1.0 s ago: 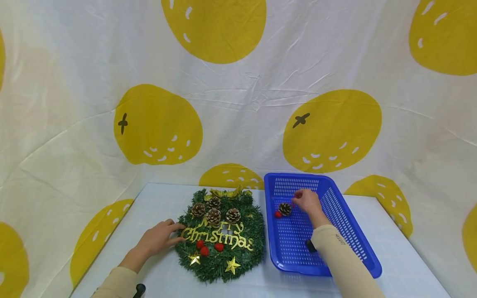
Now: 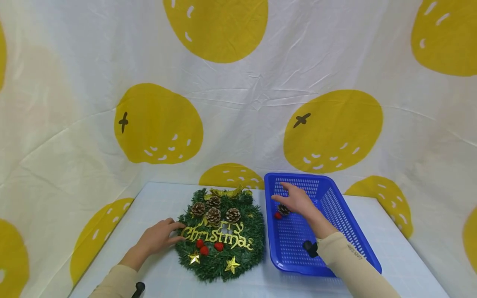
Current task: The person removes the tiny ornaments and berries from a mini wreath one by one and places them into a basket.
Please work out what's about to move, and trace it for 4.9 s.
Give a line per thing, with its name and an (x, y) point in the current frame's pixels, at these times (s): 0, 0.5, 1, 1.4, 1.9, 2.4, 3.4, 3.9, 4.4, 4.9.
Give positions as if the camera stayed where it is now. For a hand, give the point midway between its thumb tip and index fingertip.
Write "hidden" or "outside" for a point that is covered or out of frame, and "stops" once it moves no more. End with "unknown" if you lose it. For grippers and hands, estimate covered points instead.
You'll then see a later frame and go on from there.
small red berry: (219, 247) (219, 247) (219, 247) (219, 247) (219, 247) (219, 247) (218, 246) (218, 246) (219, 243) (222, 232)
right hand: (277, 191) (255, 199) (240, 215) (228, 226) (218, 238) (214, 246) (214, 254) (215, 254) (215, 247) (217, 235)

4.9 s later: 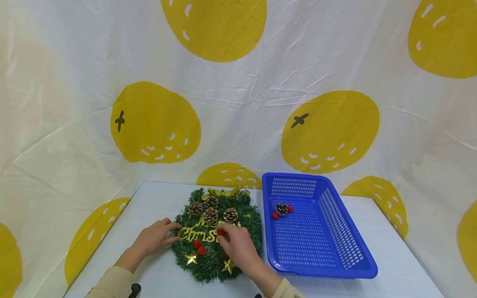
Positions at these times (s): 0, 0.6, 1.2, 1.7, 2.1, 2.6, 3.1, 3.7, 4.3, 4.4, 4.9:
small red berry: (220, 233) (229, 212) (263, 180) (276, 179) (286, 182) (291, 187) (293, 192) (292, 203) stops
right hand: (214, 235) (225, 213) (258, 181) (274, 179) (285, 184) (291, 189) (293, 194) (293, 194) (257, 195) (250, 201) (220, 226)

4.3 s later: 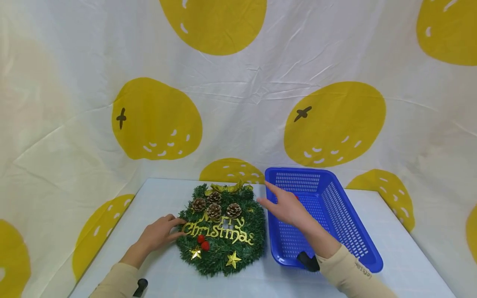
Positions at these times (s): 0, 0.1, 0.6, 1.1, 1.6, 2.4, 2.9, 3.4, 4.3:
small red berry: (205, 246) (205, 246) (205, 246) (205, 246) (205, 246) (205, 245) (205, 245) (207, 237) (245, 183)
right hand: (260, 191) (253, 197) (223, 222) (208, 243) (204, 245) (202, 252) (203, 253) (205, 240) (242, 186)

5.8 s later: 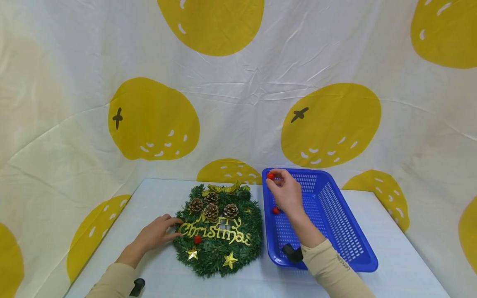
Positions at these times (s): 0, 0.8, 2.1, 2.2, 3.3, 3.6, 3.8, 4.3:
small red berry: (271, 176) (281, 180) (290, 191) (290, 191) hidden hidden hidden (304, 204)
right hand: (268, 177) (280, 181) (290, 195) (290, 196) (289, 196) (286, 190) (279, 185) (251, 188)

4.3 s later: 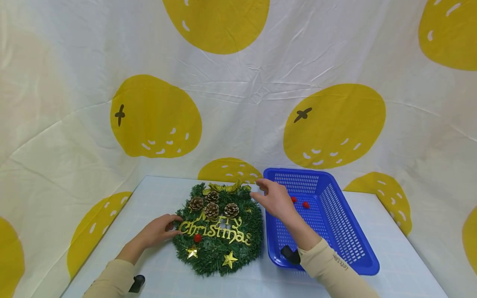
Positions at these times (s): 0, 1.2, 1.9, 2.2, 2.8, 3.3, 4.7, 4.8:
right hand: (252, 188) (210, 218) (196, 239) (194, 240) (194, 246) (195, 247) (194, 243) (193, 242)

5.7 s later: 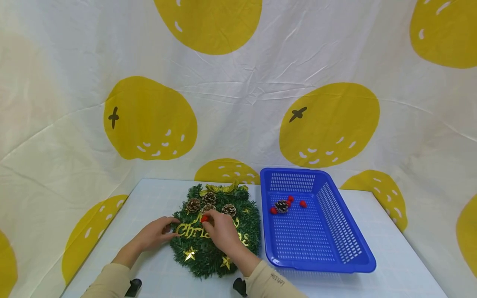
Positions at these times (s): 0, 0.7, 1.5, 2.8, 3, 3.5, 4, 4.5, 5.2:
small red berry: (205, 219) (216, 200) (242, 178) (284, 181) (284, 181) (290, 184) (280, 190) (271, 196) (271, 196)
right hand: (200, 221) (211, 202) (238, 178) (283, 180) (285, 180) (290, 185) (291, 190) (290, 182) (264, 168)

